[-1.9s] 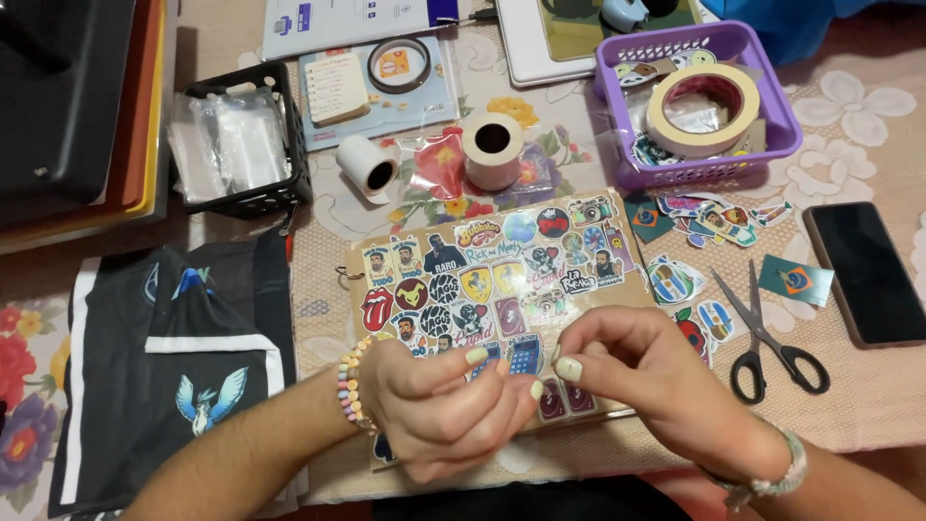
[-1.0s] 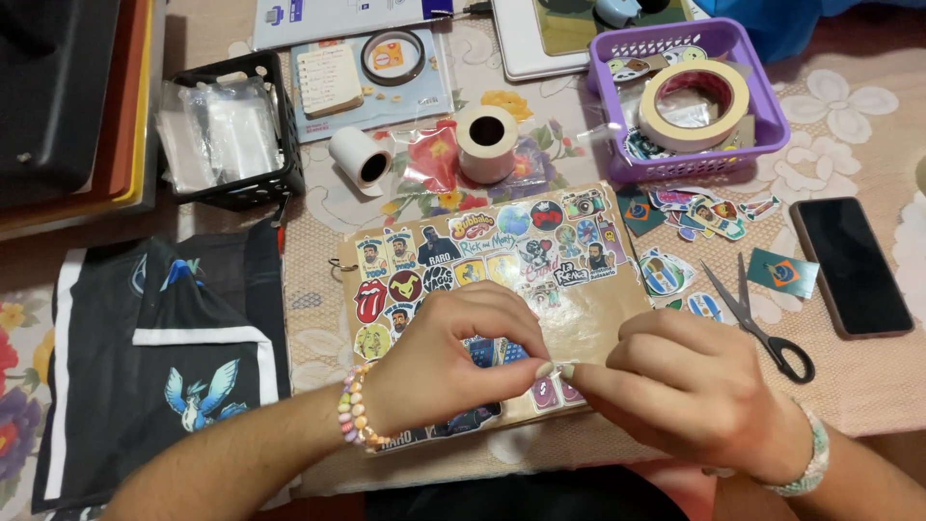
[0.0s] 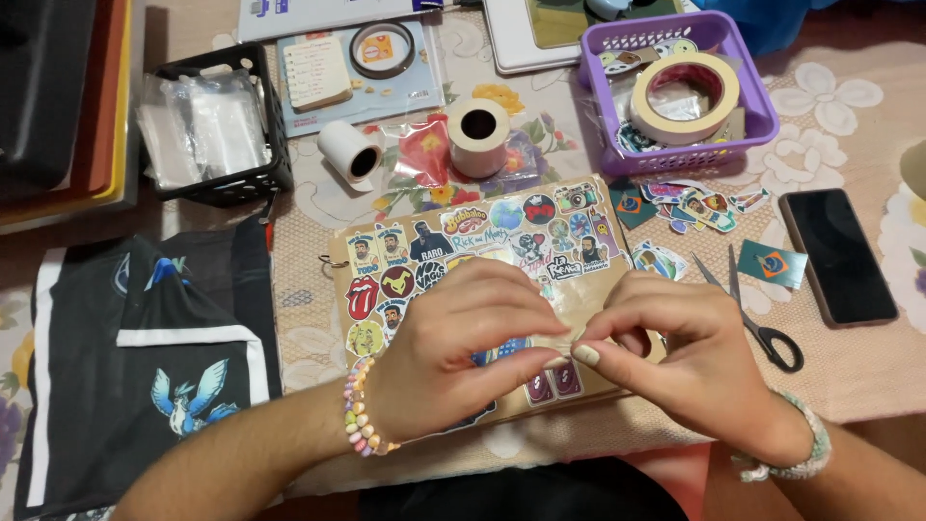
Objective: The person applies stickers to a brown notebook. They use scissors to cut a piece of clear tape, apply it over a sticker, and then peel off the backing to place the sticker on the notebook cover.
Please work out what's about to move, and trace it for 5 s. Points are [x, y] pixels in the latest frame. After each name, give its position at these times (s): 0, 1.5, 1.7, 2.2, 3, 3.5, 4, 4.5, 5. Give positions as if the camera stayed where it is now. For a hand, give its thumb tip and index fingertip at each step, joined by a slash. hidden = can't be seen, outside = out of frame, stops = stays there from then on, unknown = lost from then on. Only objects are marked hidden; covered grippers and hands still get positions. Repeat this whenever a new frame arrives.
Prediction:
small piece of clear tape: [566, 349] [638, 239] hidden hidden hidden hidden hidden hidden hidden
green alien sticker: hidden hidden hidden hidden [654, 258] [654, 258] [654, 258] [654, 258] [698, 238]
round blue-and-white Argentina sticker: [655, 262] [655, 262] [655, 262] [655, 262] [679, 248] [761, 218] [740, 256] hidden hidden
left hand: [560, 358]/[562, 332] [559, 314]/[615, 240] [504, 336]/[522, 268] [452, 358]/[464, 297] [424, 352]/[431, 295] [450, 337]/[461, 293] [456, 331]/[471, 285] [446, 325]/[457, 285] [454, 322]/[463, 279]
right hand: [578, 344]/[583, 347] [863, 356]/[848, 303] [776, 334]/[795, 282] [672, 286]/[667, 235] [697, 242]/[688, 205] [767, 217]/[814, 171] [698, 285]/[726, 232] [664, 284]/[692, 215] [660, 255]/[693, 191]

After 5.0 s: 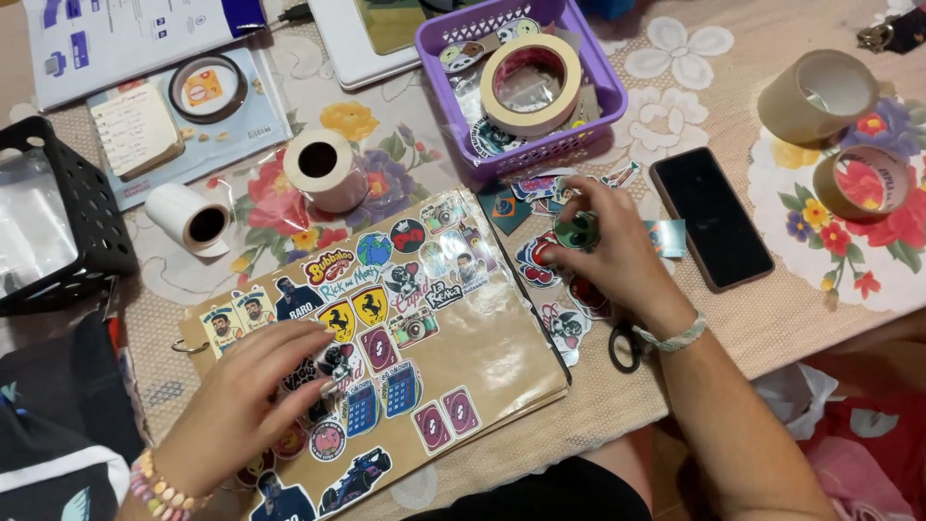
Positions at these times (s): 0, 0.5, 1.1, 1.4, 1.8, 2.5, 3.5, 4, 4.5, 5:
cherry sticker with pink bow: [538, 262] [538, 262] [539, 244] [540, 251] [541, 267] [433, 460] [223, 482] [280, 462] [301, 459] [313, 452]
green alien sticker: [576, 230] [600, 221] hidden hidden hidden [618, 213] stops
left hand: [328, 387]/[331, 337] [520, 266]/[519, 252] [538, 242]/[529, 236] [536, 245]/[535, 236] [523, 261]/[541, 251] [382, 482]/[409, 459] [191, 493]/[188, 501] outside/[251, 446] [282, 503]/[271, 451] [292, 516]/[294, 476]
right hand: [542, 257]/[560, 184] [578, 226]/[588, 179] [576, 232]/[589, 175] [572, 231]/[589, 176] [577, 239]/[569, 217] outside/[464, 435] [264, 471]/[246, 459] [316, 444]/[307, 433] [321, 447]/[317, 439] [324, 449]/[315, 440]

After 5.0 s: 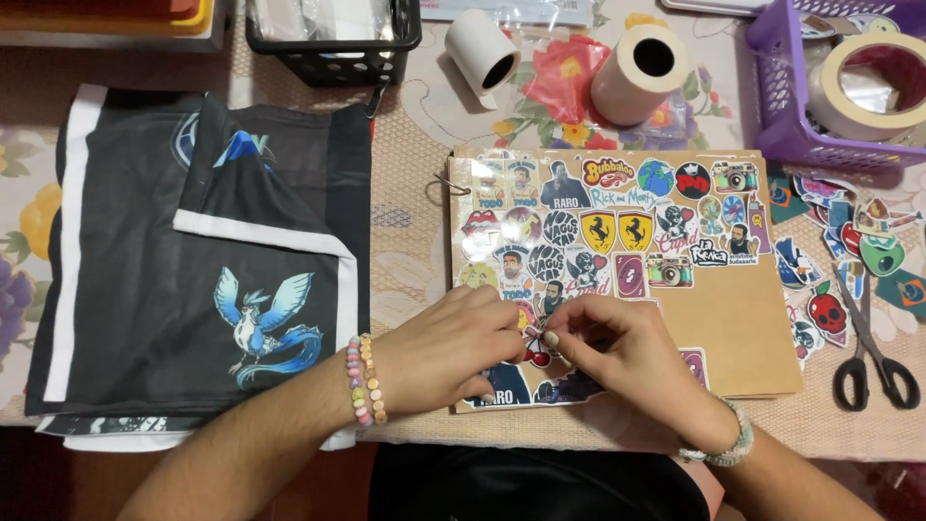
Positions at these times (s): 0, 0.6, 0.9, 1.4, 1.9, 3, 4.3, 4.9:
strip of clear tape: hidden hidden hidden hidden hidden [770, 92] [817, 172] [697, 216]
left hand: [491, 398]/[510, 360] [489, 391]/[506, 341] [489, 391]/[480, 353] [495, 394]/[513, 370] [500, 397]/[481, 371] [800, 62]/[747, 94] [809, 166]/[806, 168] [687, 218]/[683, 209]
right hand: [544, 348]/[539, 336] [535, 349]/[532, 333] [532, 337]/[537, 332] [527, 343]/[542, 329] [514, 341]/[539, 338] [866, 222]/[879, 214] outside [832, 365]/[859, 326]

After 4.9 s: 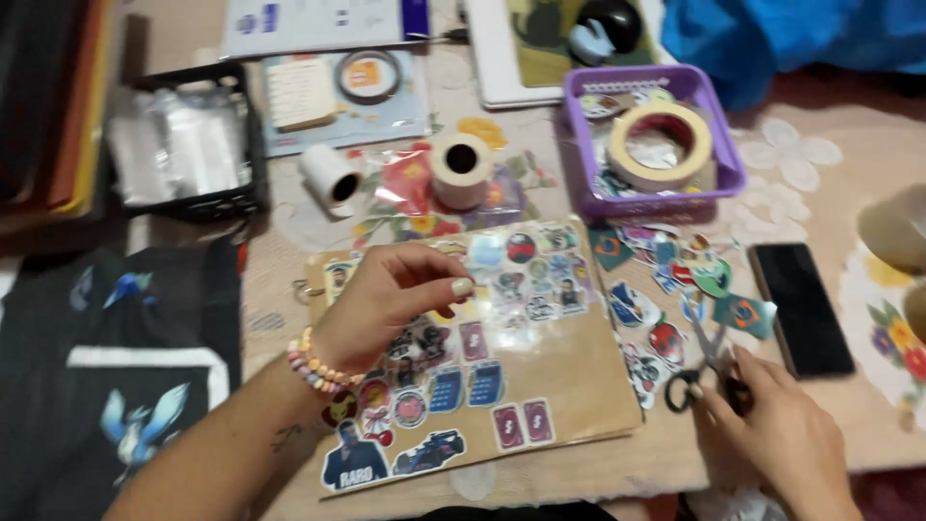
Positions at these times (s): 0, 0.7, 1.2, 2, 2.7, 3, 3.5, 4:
black-handled scissors: [709, 359] [774, 366] [544, 424] [529, 402] [542, 400] [539, 398] [540, 404] [637, 366]
strip of clear tape: [479, 287] [430, 294] [470, 337] [467, 330] [474, 332] [475, 331] [472, 340] [475, 313]
left hand: [468, 290]/[468, 282] [400, 302]/[407, 305] [450, 334]/[450, 340] [444, 332]/[448, 334] [445, 336]/[446, 337] [450, 335]/[454, 334] [449, 354]/[454, 313] [467, 316]/[410, 216]
right hand: [702, 394]/[728, 353] [740, 366]/[728, 358] [518, 486]/[533, 464] [504, 470]/[519, 420] [521, 468]/[538, 414] [516, 468]/[533, 419] [506, 458]/[534, 423] [582, 388]/[609, 367]

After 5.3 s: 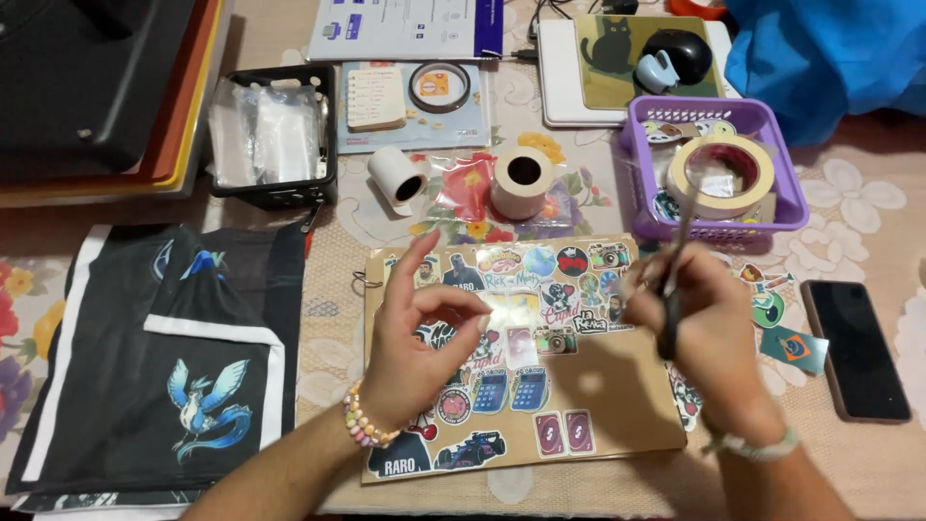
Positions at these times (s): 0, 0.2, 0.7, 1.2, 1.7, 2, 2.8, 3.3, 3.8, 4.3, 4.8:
black-handled scissors: [673, 282] [855, 145] [833, 178] [601, 412] [588, 430] [581, 421] [591, 402] [583, 399] [819, 373] [780, 377] [780, 377]
strip of clear tape: [492, 314] [461, 305] [454, 308] [511, 308] [543, 327] [536, 328] [498, 313] [537, 347] [532, 331] [549, 379] [529, 421]
left hand: [484, 322]/[434, 232] [451, 306]/[414, 245] [441, 307]/[419, 255] [489, 317]/[495, 305] [524, 326]/[534, 318] [517, 326]/[530, 321] [500, 333]/[506, 294] [537, 340]/[521, 261] [523, 331]/[499, 247] [517, 393]/[529, 375] [550, 514]/[525, 434]
right hand: [621, 294]/[652, 285] [797, 151]/[829, 146] [794, 180]/[801, 181] [565, 452]/[586, 415] [553, 474]/[575, 446] [549, 467]/[569, 439] [562, 437]/[583, 413] [622, 415]/[594, 397] [813, 412]/[824, 381] outside/[588, 405] [571, 453]/[550, 429]

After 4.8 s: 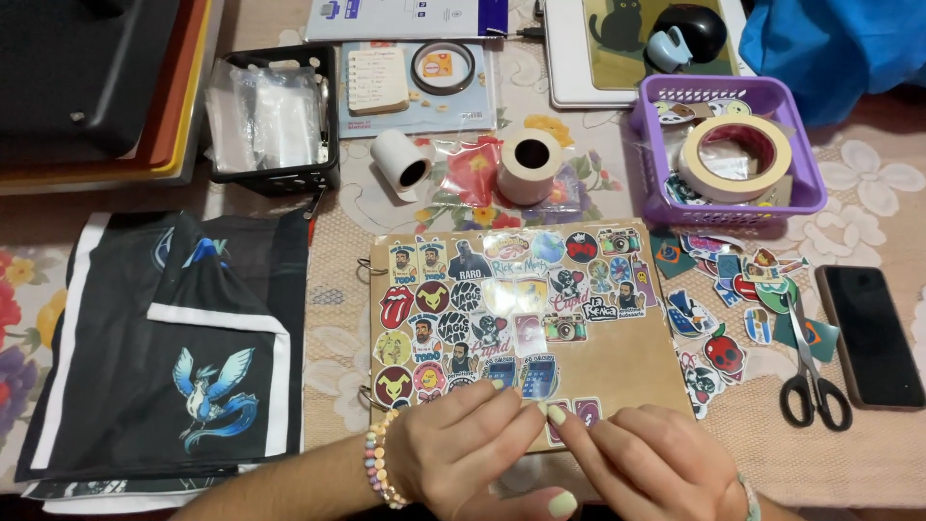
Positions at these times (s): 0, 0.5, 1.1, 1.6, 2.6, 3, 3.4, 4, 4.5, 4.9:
strip of clear tape: [544, 410] [510, 378] [512, 378] [526, 365] [526, 381] [538, 392] [546, 362] [562, 434] hidden hidden
left hand: [568, 504]/[540, 423] [456, 469]/[457, 456] outside/[504, 431] [513, 380]/[504, 375] [515, 382]/[495, 259] [514, 402]/[491, 253] [531, 371]/[489, 272] [565, 436]/[530, 273] [523, 386]/[488, 250] [375, 326]/[339, 237]
right hand: [586, 442]/[565, 418] [536, 368]/[533, 370] [531, 368]/[529, 385] [537, 375]/[540, 378] [542, 387]/[558, 392] [556, 396]/[565, 384] [565, 373]/[558, 354] [571, 449]/[573, 429] [693, 398]/[702, 381] [709, 357]/[751, 308]

